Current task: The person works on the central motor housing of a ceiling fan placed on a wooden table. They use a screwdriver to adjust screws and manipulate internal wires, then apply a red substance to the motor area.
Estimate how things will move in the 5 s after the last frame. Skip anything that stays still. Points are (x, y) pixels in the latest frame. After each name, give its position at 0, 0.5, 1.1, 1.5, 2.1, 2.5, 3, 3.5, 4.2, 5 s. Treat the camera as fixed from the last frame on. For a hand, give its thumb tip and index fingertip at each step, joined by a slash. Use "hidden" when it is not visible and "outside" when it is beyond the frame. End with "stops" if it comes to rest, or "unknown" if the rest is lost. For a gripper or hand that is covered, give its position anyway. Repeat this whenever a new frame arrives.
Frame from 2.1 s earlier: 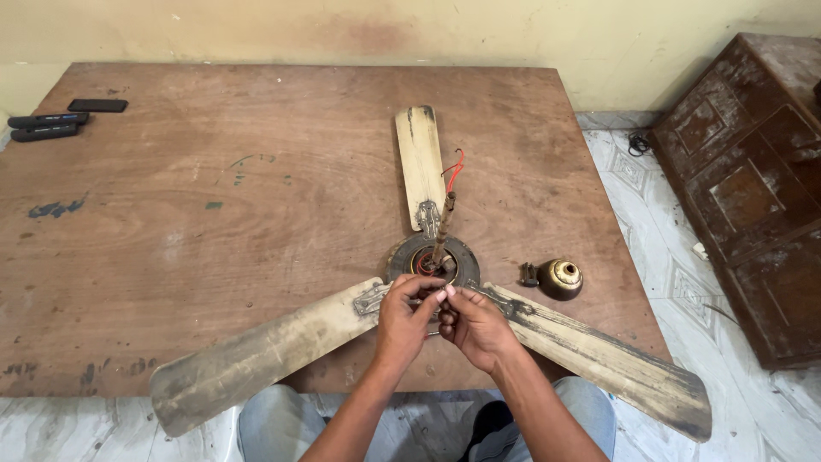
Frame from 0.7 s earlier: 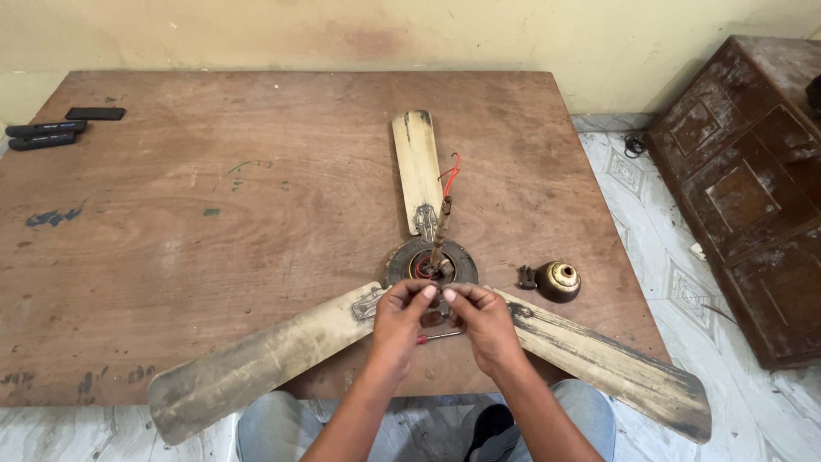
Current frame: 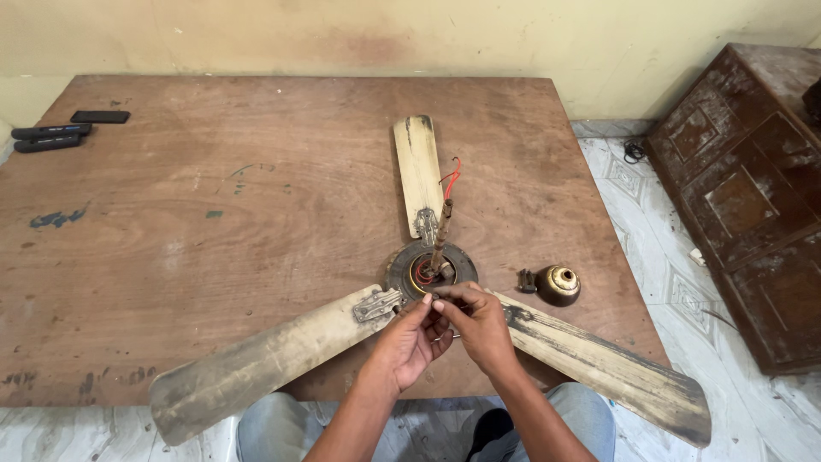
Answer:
small metal pin fastener: (432, 299) (433, 301) (434, 298) (444, 299) (442, 298) (434, 297) (433, 302) (432, 302) (441, 285) (438, 282)
left hand: (426, 295)/(436, 301) (426, 297)/(435, 298) (425, 298)/(432, 299) (440, 304)/(441, 293) (436, 299)/(440, 295) (428, 297)/(437, 297) (427, 302)/(435, 302) (425, 299)/(433, 302) (435, 289)/(439, 285) (428, 275)/(436, 279)
right hand: (435, 305)/(431, 292) (437, 308)/(436, 296) (438, 305)/(434, 292) (451, 295)/(445, 306) (451, 298)/(446, 307) (439, 303)/(437, 288) (439, 308)/(434, 298) (437, 308)/(435, 301) (447, 285)/(442, 276) (447, 296)/(447, 279)

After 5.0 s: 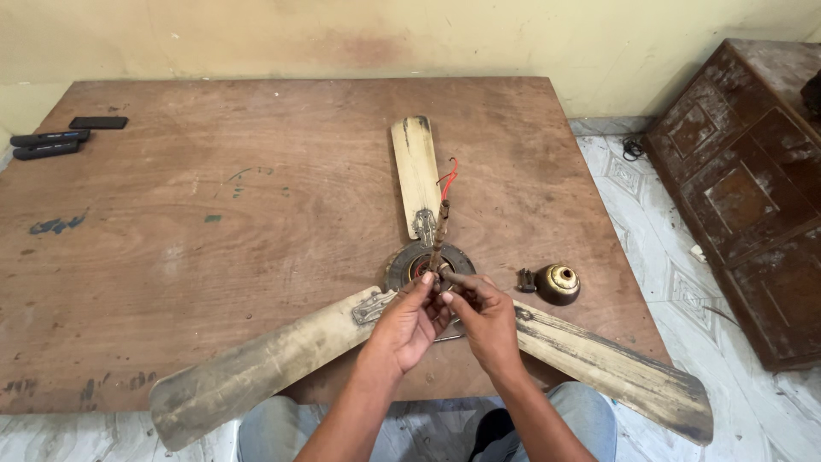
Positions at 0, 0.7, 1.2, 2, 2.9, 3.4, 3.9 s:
left hand: (427, 275)/(435, 279) (432, 278)/(445, 288) stops

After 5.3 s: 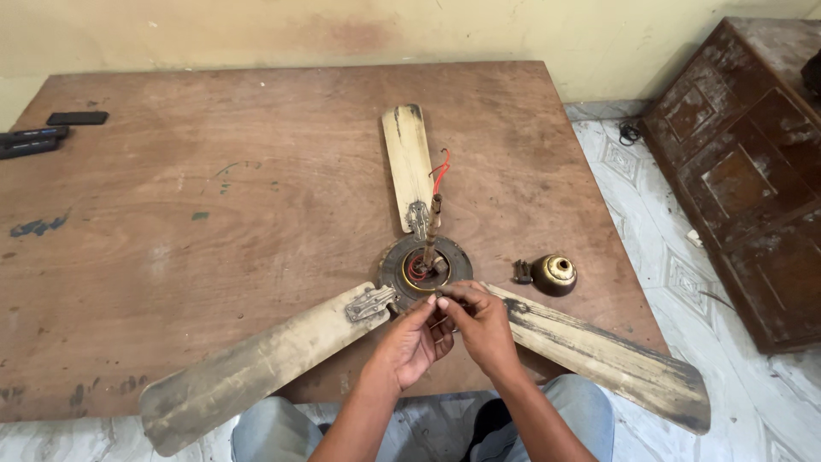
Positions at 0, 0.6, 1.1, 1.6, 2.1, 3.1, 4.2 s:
red-handled screwdriver: (420, 333) (420, 333) (420, 333) (420, 333) (420, 333) (425, 365) (435, 375)
small metal pin fastener: (436, 296) (525, 259) (513, 245) (509, 250) (512, 249) (509, 262) (509, 262)
left hand: (432, 296)/(441, 300) (438, 366)/(439, 369) (433, 398)/(428, 391) (439, 393)/(431, 394) (436, 393)/(429, 394) (416, 398)/(403, 364) (424, 395)/(421, 373)
right hand: (441, 301)/(436, 291) (528, 264)/(527, 254) (512, 246)/(512, 243) (510, 247)/(513, 244) (511, 246)/(515, 242) (438, 375)/(433, 351) (438, 383)/(439, 349)

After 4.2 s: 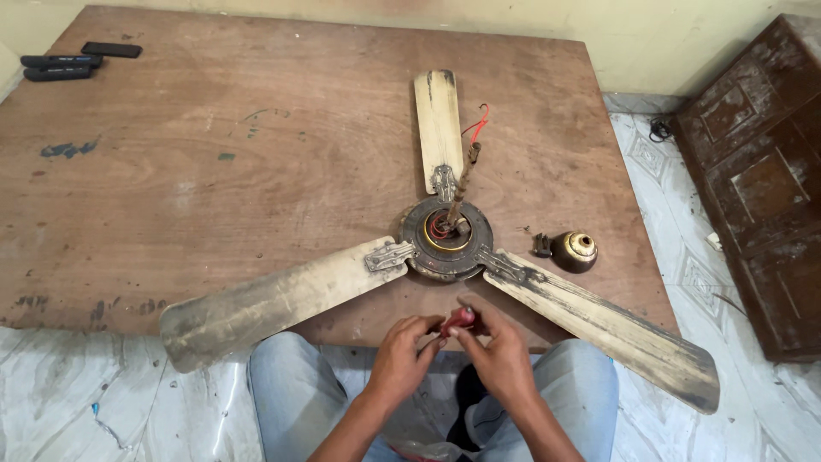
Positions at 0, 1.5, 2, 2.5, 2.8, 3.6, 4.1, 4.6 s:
red-handled screwdriver: (455, 322) (436, 236) (433, 223) (432, 228) (430, 233) (430, 230) (431, 236) (424, 235)
three-blade ceiling fan: (446, 236) (446, 236) (446, 236) (446, 236) (446, 236) (446, 236) (459, 249) (460, 252)
left hand: (442, 341)/(441, 320) (430, 240)/(430, 228) (426, 229)/(428, 219) (424, 234)/(424, 225) (424, 236)/(421, 229) (421, 234)/(419, 225) (388, 286)/(374, 260) (389, 291)/(383, 269)
right hand: (457, 330)/(462, 299) (433, 232)/(432, 210) (426, 218)/(425, 199) (423, 223)/(422, 203) (419, 228)/(420, 204) (421, 224)/(422, 204) (421, 231)/(415, 211) (430, 214)/(426, 229)

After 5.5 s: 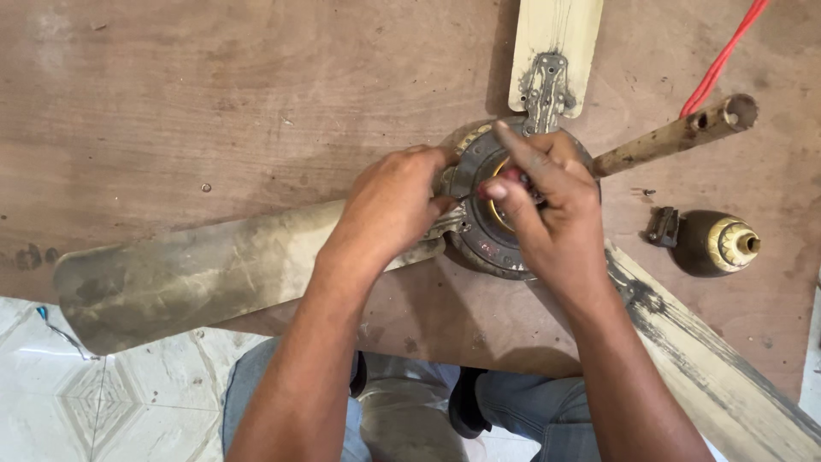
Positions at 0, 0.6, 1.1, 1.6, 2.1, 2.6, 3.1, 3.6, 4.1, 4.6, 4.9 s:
left hand: (451, 205)/(454, 160) (499, 195)/(492, 182) (503, 197)/(499, 175) (398, 238)/(379, 208) (399, 242)/(376, 213) (401, 222)/(384, 197) (403, 234)/(384, 196) stops
right hand: (489, 184)/(495, 126) (494, 188)/(522, 171) (502, 185)/(521, 166) (494, 197)/(520, 167) (486, 204)/(510, 183) (495, 193)/(523, 164) (503, 187)/(524, 155) (507, 181)/(530, 154) (504, 182)/(529, 154) (504, 187)/(519, 158) (501, 188)/(521, 154)

